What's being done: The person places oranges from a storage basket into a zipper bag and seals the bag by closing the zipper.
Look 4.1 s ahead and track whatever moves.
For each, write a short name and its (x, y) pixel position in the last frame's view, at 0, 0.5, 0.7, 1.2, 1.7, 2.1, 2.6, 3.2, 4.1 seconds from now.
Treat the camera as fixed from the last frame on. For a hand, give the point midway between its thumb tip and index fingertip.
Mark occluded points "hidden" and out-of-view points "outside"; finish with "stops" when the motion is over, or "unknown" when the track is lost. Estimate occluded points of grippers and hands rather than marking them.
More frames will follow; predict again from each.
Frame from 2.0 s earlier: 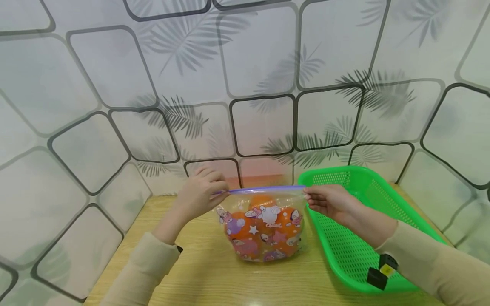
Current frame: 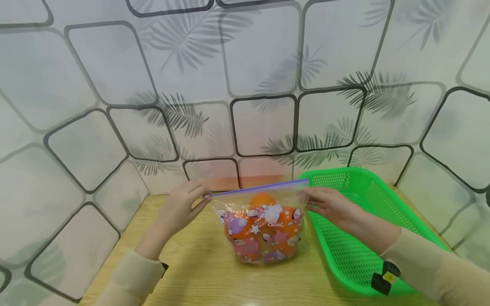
left hand: (212, 198) (213, 199) (219, 204) (226, 208) (230, 204) (231, 205) (231, 207) (230, 204) (244, 217)
right hand: (300, 193) (295, 204) (295, 206) (295, 204) (295, 201) (294, 201) (292, 204) (296, 207) (288, 213)

